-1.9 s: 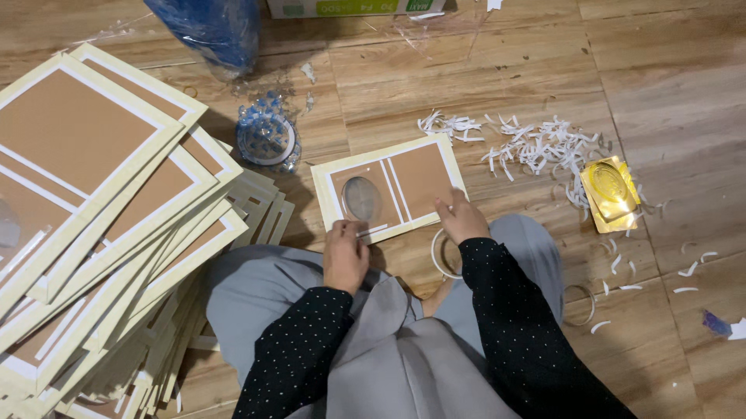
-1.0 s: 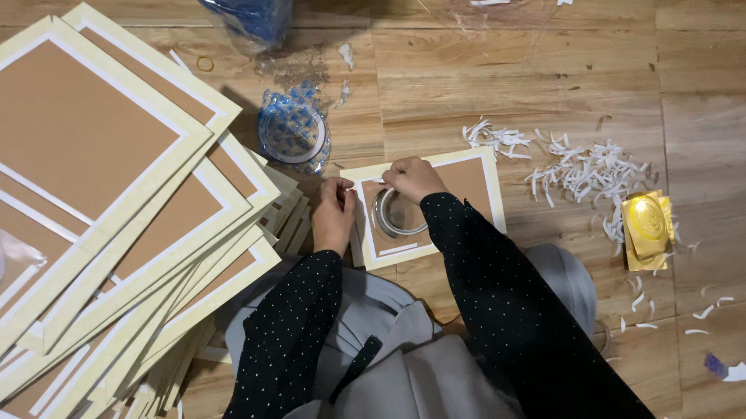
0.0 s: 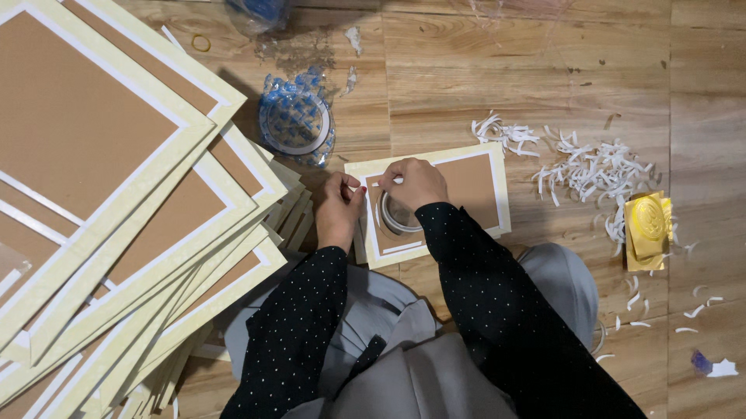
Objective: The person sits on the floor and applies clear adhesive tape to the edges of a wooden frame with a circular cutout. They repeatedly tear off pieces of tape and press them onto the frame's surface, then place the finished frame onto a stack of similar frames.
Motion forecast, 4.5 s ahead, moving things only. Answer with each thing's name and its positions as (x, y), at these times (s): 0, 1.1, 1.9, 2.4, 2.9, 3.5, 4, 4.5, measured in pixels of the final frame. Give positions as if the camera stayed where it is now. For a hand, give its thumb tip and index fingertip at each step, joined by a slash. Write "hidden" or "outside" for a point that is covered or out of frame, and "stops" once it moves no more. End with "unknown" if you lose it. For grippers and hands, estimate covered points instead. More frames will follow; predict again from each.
thin white tape roll: (401, 209) (419, 216) (435, 204) (431, 204) (464, 236) (499, 269) (510, 271) (427, 276)
cream-edged brown frame with round window: (427, 205) (427, 205) (427, 205) (427, 205) (427, 205) (426, 204) (366, 167) (33, 206)
left hand: (362, 192)/(358, 191) (370, 188)/(358, 187) (371, 187)/(358, 187) (388, 192)/(392, 175) (403, 200)/(412, 179) (376, 236)/(355, 221) (270, 240)/(264, 227) unknown
right hand: (387, 185)/(385, 187) (382, 190)/(393, 169) (417, 180)/(420, 175) (416, 178)/(419, 176) (445, 157)/(454, 154) (490, 225)/(512, 207) (522, 237)/(518, 236) (412, 250)/(417, 253)

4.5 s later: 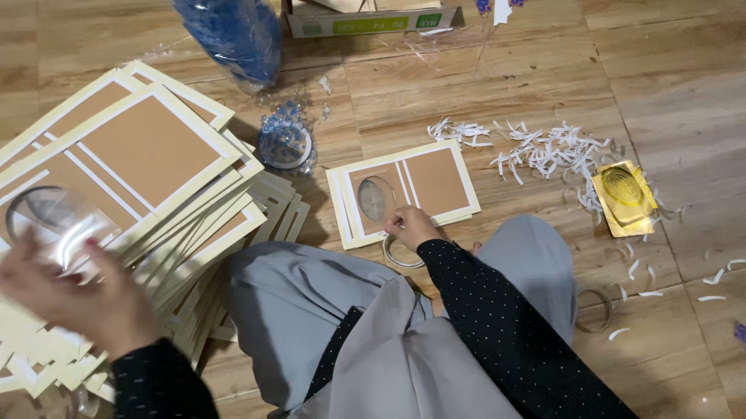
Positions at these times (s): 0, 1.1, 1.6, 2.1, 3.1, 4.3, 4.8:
thin white tape roll: (404, 249) (392, 252) (420, 260) (423, 241) (422, 246) (426, 222) (385, 193)
right hand: (388, 228)/(392, 229) (380, 226)/(383, 227) (402, 239)/(404, 239) (405, 225)/(409, 221) (405, 222)/(408, 221) (404, 207)/(408, 205) (369, 172)/(372, 173)

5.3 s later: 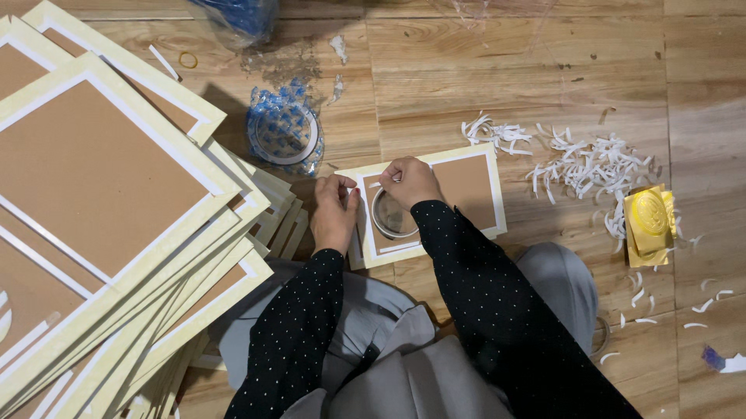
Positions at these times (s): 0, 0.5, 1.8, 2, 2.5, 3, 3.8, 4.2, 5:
thin white tape roll: (396, 213) (395, 212) (433, 209) (437, 212) (435, 209) (433, 200) (506, 273) (507, 275) (520, 275)
cream-edged brown frame with round window: (424, 205) (424, 205) (424, 205) (424, 205) (424, 205) (424, 205) (424, 201) (420, 203) (442, 212)
left hand: (356, 191)/(353, 188) (370, 186)/(354, 187) (369, 188)/(354, 183) (368, 188)/(354, 185) (370, 189)/(355, 184) (395, 202)/(407, 179) (375, 245)/(354, 225) (382, 236)/(352, 230) (391, 245)/(386, 234)
right hand: (384, 182)/(385, 179) (383, 180)/(386, 179) (416, 180)/(418, 175) (417, 180)/(418, 176) (416, 181)/(418, 176) (415, 177)/(416, 176) (485, 229)/(502, 225) (488, 240)/(501, 224) (517, 229)/(519, 222)

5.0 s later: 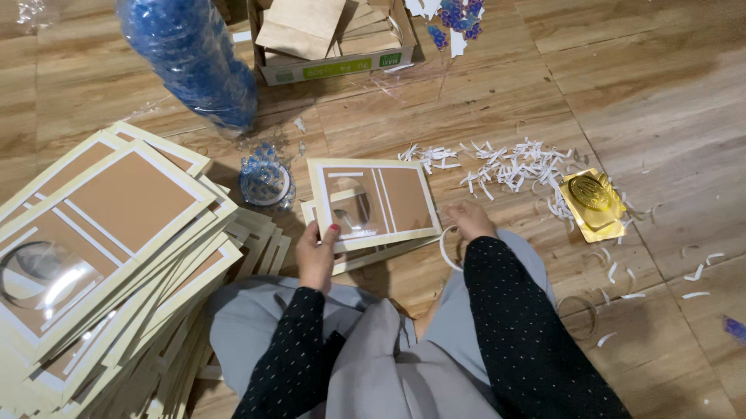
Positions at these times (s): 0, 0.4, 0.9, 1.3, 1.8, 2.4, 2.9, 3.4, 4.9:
thin white tape roll: (459, 248) (441, 242) (424, 257) (409, 252) (378, 259) (375, 255) (377, 254) (361, 277) (357, 273)
cream-edged brown frame with round window: (375, 204) (95, 207) (90, 243) stops
cream-edged brown frame with round window: (373, 248) (373, 248) (373, 248) (370, 222) (377, 217) stops
left hand: (329, 224)/(328, 221) outside/(17, 308) (306, 270)/(294, 245) (321, 254)/(307, 248) (331, 253)/(327, 272) (325, 250)/(316, 275) (332, 253)/(334, 255) (353, 268)/(354, 258) (333, 261)/(330, 256)
right hand: (439, 206)/(448, 206) (440, 214)/(439, 213) (414, 241)/(413, 230) (409, 237)/(403, 229) (381, 248)/(386, 224) (467, 191)/(474, 220) (385, 245)/(382, 233) (362, 262)/(359, 251) (342, 253)/(342, 246)

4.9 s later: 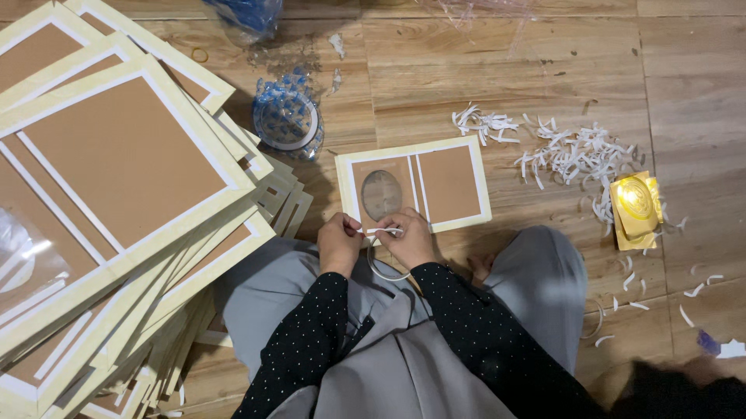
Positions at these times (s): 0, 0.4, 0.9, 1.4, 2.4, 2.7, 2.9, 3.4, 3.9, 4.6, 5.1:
thin white tape roll: (390, 256) (390, 255) (392, 256) (423, 261) (422, 255) (449, 243) (453, 240) (457, 256) (407, 206) (374, 189) (402, 191)
left hand: (360, 235)/(358, 229) (362, 235)/(358, 229) (364, 232)/(358, 228) (367, 229)/(359, 230) (374, 232)/(376, 219) (391, 244)/(399, 229) (389, 246)/(392, 230) (386, 249)/(398, 227) (339, 189)/(337, 173) (346, 169)/(343, 164) (354, 167)/(343, 167)
right hand: (378, 233)/(379, 224) (377, 232)/(378, 226) (377, 233)/(378, 226) (403, 235)/(407, 235) (407, 226)/(413, 222) (410, 225)/(411, 224) (410, 224)/(408, 223) (445, 203)/(457, 198) (389, 185)/(392, 184) (360, 163)/(360, 159) (381, 165)/(388, 164)

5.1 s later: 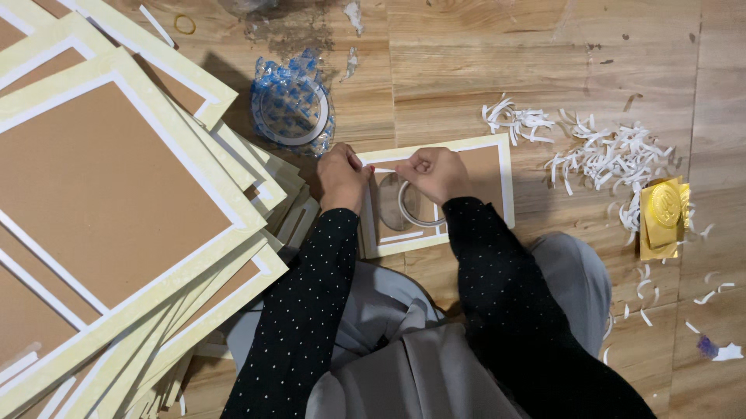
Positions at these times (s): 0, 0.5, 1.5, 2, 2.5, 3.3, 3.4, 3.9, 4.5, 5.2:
thin white tape roll: (423, 201) (435, 204) (478, 179) (502, 266) (507, 261) (410, 278) (412, 278) (406, 274) (410, 274) (441, 265)
cream-edged brown frame with round window: (435, 194) (435, 194) (435, 194) (433, 195) (389, 204) (55, 245) stops
left hand: (368, 168)/(356, 168) (367, 170)/(358, 169) (396, 188)/(411, 168) (381, 235)/(354, 205) (257, 291)/(244, 265) (359, 258)/(365, 253) (357, 249)/(361, 244) (367, 251)/(367, 244) (381, 248)/(370, 246) (382, 248)/(368, 249)
right hand: (401, 171)/(408, 169) (420, 174)/(423, 169) (435, 152)/(435, 151) (489, 214)/(512, 208) (515, 224)/(512, 221) (397, 249)/(401, 245) (400, 249)/(405, 246) (395, 238)/(398, 239) (395, 241)/(398, 241) (428, 239)/(431, 234)

